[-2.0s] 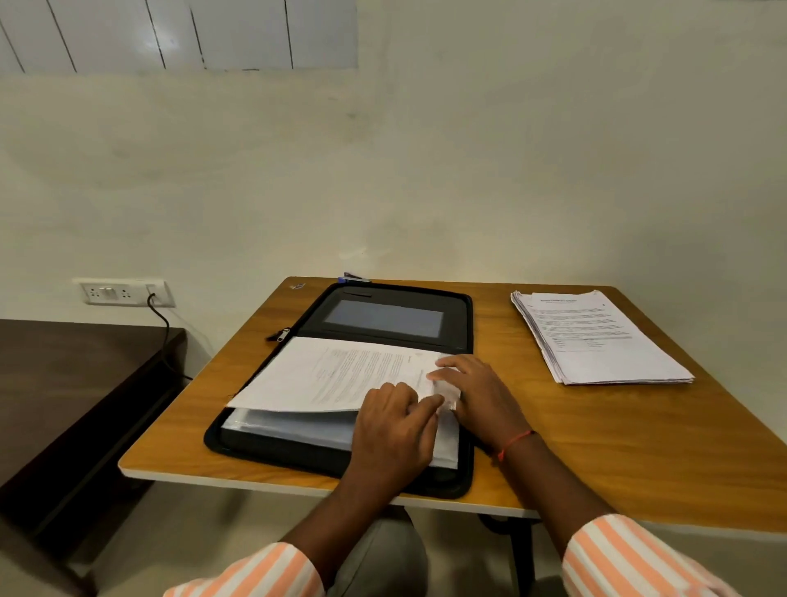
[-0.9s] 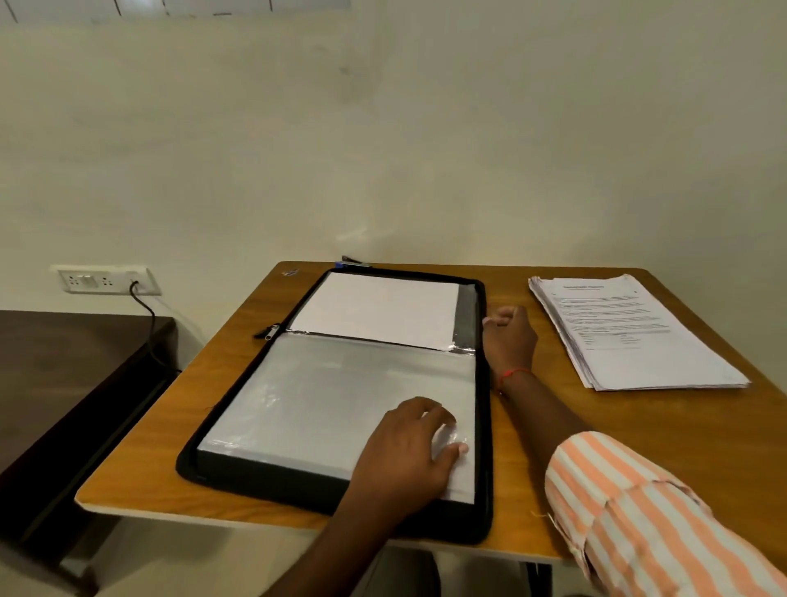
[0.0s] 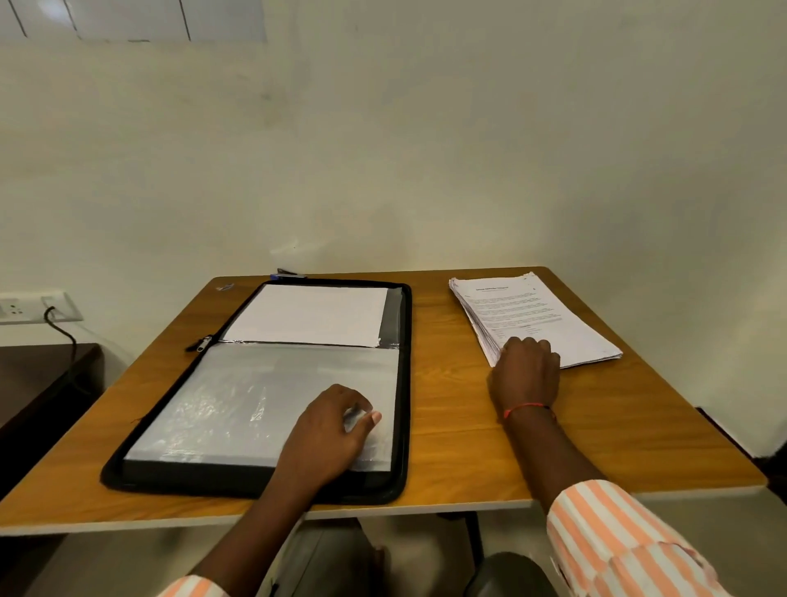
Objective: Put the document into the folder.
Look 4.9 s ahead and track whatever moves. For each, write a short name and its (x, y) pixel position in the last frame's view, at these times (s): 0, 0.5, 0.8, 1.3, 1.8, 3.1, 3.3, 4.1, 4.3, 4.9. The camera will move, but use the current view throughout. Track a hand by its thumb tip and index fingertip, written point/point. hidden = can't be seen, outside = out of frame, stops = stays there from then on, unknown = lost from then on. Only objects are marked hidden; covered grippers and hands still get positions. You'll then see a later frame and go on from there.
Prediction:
bundle of printed pages: (531, 318) (540, 335) (540, 334) (512, 362) (507, 368) (474, 331) (432, 396) (513, 361) (517, 359) (502, 389)
left hand: (377, 410)/(370, 409) (381, 414)/(372, 412) (380, 413)/(372, 412) (416, 378)/(407, 375) (457, 358)/(451, 356) (425, 300)/(430, 288) (405, 343)/(406, 330) (378, 397)/(373, 399) (365, 387)/(369, 396) (363, 355)/(363, 360)
right hand: (503, 361)/(511, 356) (502, 362)/(515, 356) (514, 371)/(526, 361) (474, 353)/(479, 350) (551, 370)/(547, 369) (603, 286)/(594, 278) (523, 348)/(514, 326) (563, 393)/(571, 375) (566, 393)/(574, 373) (561, 415)/(563, 395)

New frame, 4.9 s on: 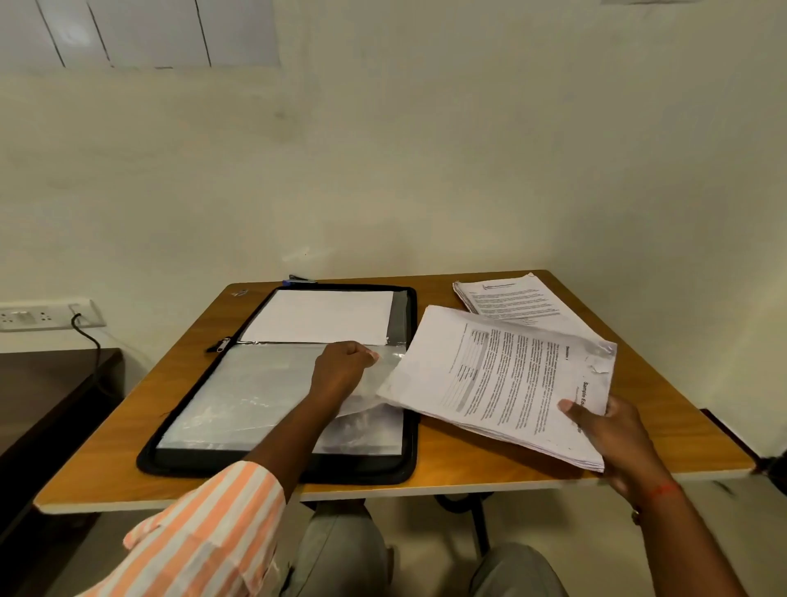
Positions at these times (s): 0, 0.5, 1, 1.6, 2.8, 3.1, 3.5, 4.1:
bundle of printed pages: (504, 382) (496, 388) (478, 371) (468, 397) (354, 390) (315, 389) (290, 391) (284, 389)
left hand: (373, 351)/(373, 357) (383, 358)/(384, 363) (386, 361)/(387, 364) (389, 392)/(385, 390) (398, 403)/(391, 398) (394, 398)/(387, 391) (393, 395)/(387, 387) (398, 423)/(398, 404)
right hand: (559, 404)/(561, 386) (552, 417)/(547, 387) (560, 382)/(551, 376) (539, 380)/(534, 383) (445, 376)/(442, 375) (413, 374)/(407, 375) (394, 375)/(380, 375) (398, 369)/(395, 345)

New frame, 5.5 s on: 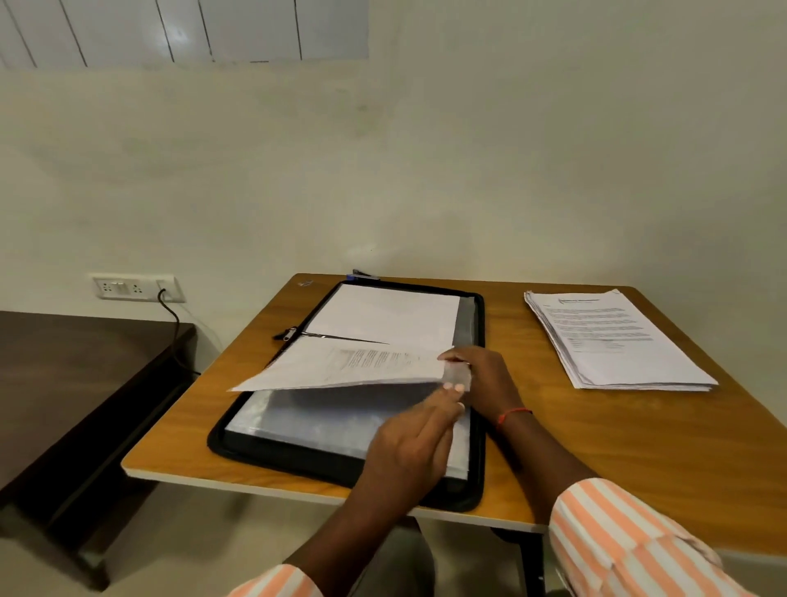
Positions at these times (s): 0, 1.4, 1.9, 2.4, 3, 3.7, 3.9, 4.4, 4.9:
clear plastic sleeve: (363, 366) (395, 313) stops
bundle of printed pages: (350, 366) (386, 313) stops
bundle of printed pages with torn top: (612, 340) (612, 340) (612, 340) (612, 336) (618, 343) (614, 370) (615, 374) (613, 372) (585, 367)
left hand: (453, 426)/(459, 395) (470, 429)/(452, 400) (468, 429)/(451, 406) (469, 429)/(451, 403) (468, 429)/(451, 404) (468, 431)/(451, 405) (466, 429)/(451, 402) (545, 395)/(528, 379) (553, 374)/(544, 364)
right hand: (444, 371)/(440, 363) (452, 341)/(459, 329) (608, 388)/(617, 366) (590, 380)/(593, 361) (600, 384)/(614, 372) (551, 398)/(561, 381) (543, 407)/(563, 378) (617, 384)/(650, 381) (637, 386)/(673, 402)

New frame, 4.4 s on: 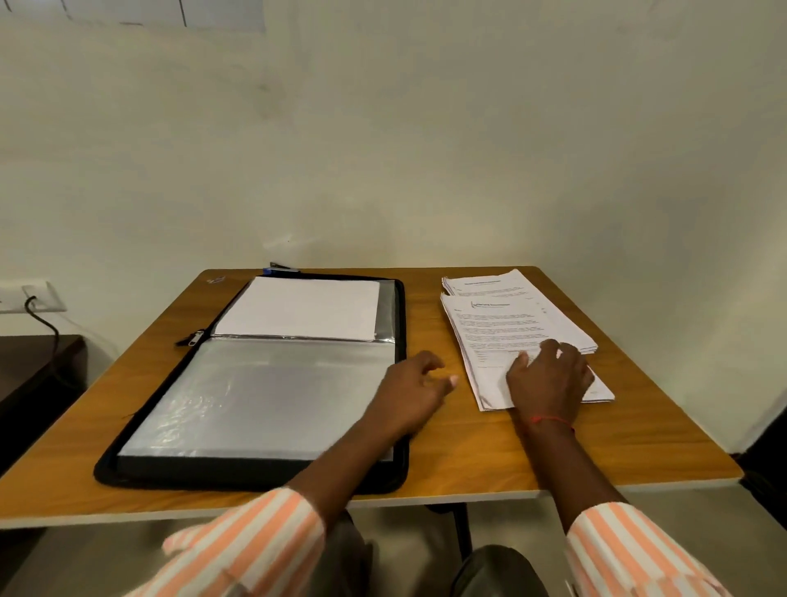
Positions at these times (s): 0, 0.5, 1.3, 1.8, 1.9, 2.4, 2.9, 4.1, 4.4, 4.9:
bundle of printed pages with torn top: (519, 346) (497, 343) (445, 291) (449, 312) (444, 310) (400, 372) (484, 343) (508, 383) (502, 396) (488, 377)
left hand: (457, 374)/(443, 360) (467, 353)/(460, 345) (390, 276)/(389, 265) (386, 293)/(391, 287) (382, 327)/(387, 318) (348, 332)/(359, 335) (355, 347)/(345, 340) (361, 352)/(366, 369) (369, 357)/(366, 385) (372, 356)/(368, 369)
right hand: (521, 356)/(548, 351) (538, 356)/(567, 367) (499, 314)/(501, 296) (468, 340)/(476, 320) (452, 364)/(464, 340) (513, 309)/(493, 305) (535, 370)/(538, 356) (566, 412)/(574, 396) (564, 422)/(565, 401) (553, 394)/(549, 381)

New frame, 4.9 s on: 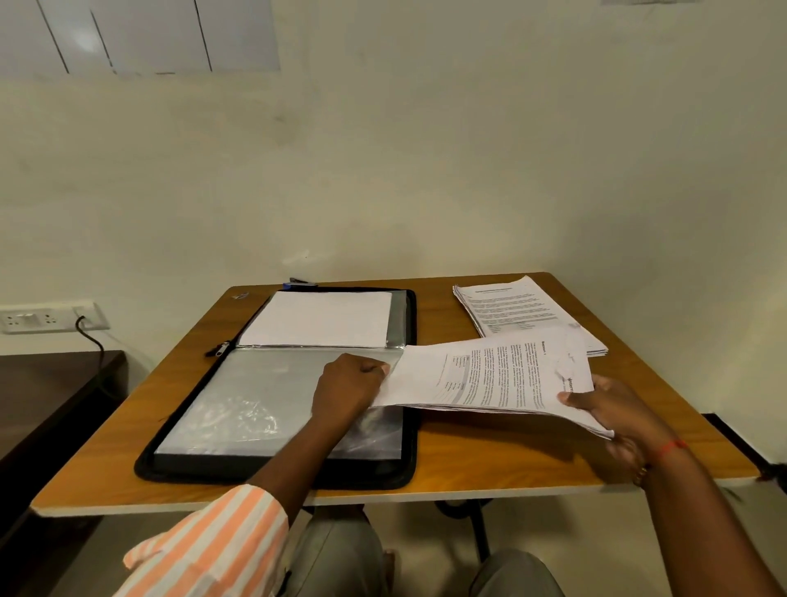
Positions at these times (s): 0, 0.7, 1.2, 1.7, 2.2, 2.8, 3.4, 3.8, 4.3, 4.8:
bundle of printed pages with torn top: (492, 378) (486, 371) (487, 362) (484, 363) (475, 379) (403, 397) (348, 395) (301, 394) (283, 394) (280, 396)
left hand: (382, 361)/(379, 373) (383, 359)/(381, 368) (386, 351)/(380, 358) (415, 361)/(391, 367) (392, 364)/(400, 365) (385, 386)/(385, 396) (380, 378)/(385, 391) (386, 382)/(392, 388) (388, 377)/(389, 385) (369, 441)/(364, 420)
right hand: (557, 394)/(554, 382) (553, 384)/(549, 373) (565, 381)/(559, 380) (563, 376)/(557, 373) (541, 382)/(534, 368) (487, 390)/(485, 391) (444, 382)/(442, 380) (408, 390)/(389, 383) (398, 388)/(382, 383) (401, 386)/(385, 383)

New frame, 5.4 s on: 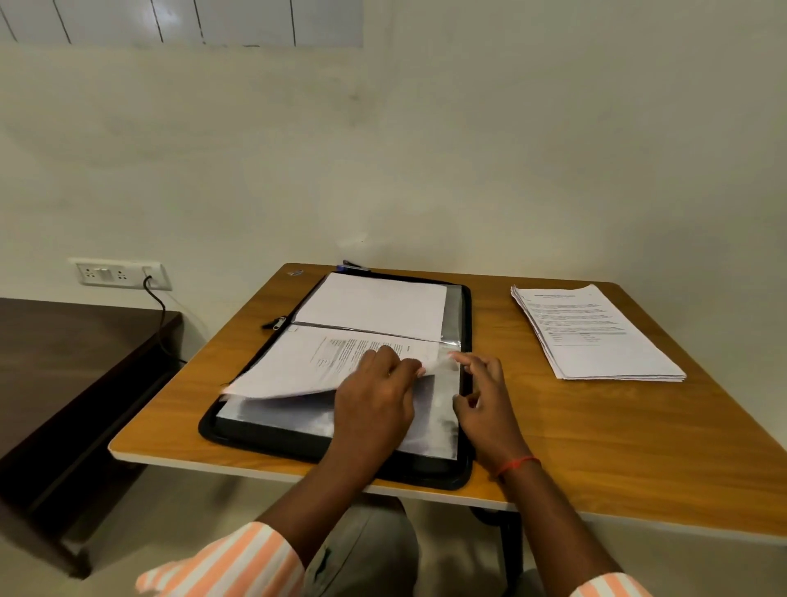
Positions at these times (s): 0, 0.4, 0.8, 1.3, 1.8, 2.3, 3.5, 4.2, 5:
clear plastic sleeve: (338, 362) (361, 343) (373, 281) (382, 300) stops
bundle of printed pages with torn top: (330, 362) (351, 343) (369, 281) (376, 300) stops
bundle of printed pages: (590, 332) (590, 332) (590, 332) (590, 332) (590, 332) (590, 332) (597, 349) (576, 368) (565, 364)
left hand: (411, 375)/(410, 368) (426, 370)/(418, 340) (424, 351)/(413, 320) (420, 351)/(406, 337) (421, 356)/(411, 327) (480, 389)/(469, 370) (486, 390)/(470, 371) (490, 389)/(475, 367) (513, 356)/(514, 343)
right hand: (452, 395)/(449, 355) (443, 351)/(438, 352) (450, 324)/(460, 300) (435, 345)/(440, 321) (434, 339)/(441, 324) (529, 342)/(539, 331) (550, 370)/(568, 364) (553, 357)/(567, 366) (616, 382)/(620, 382)

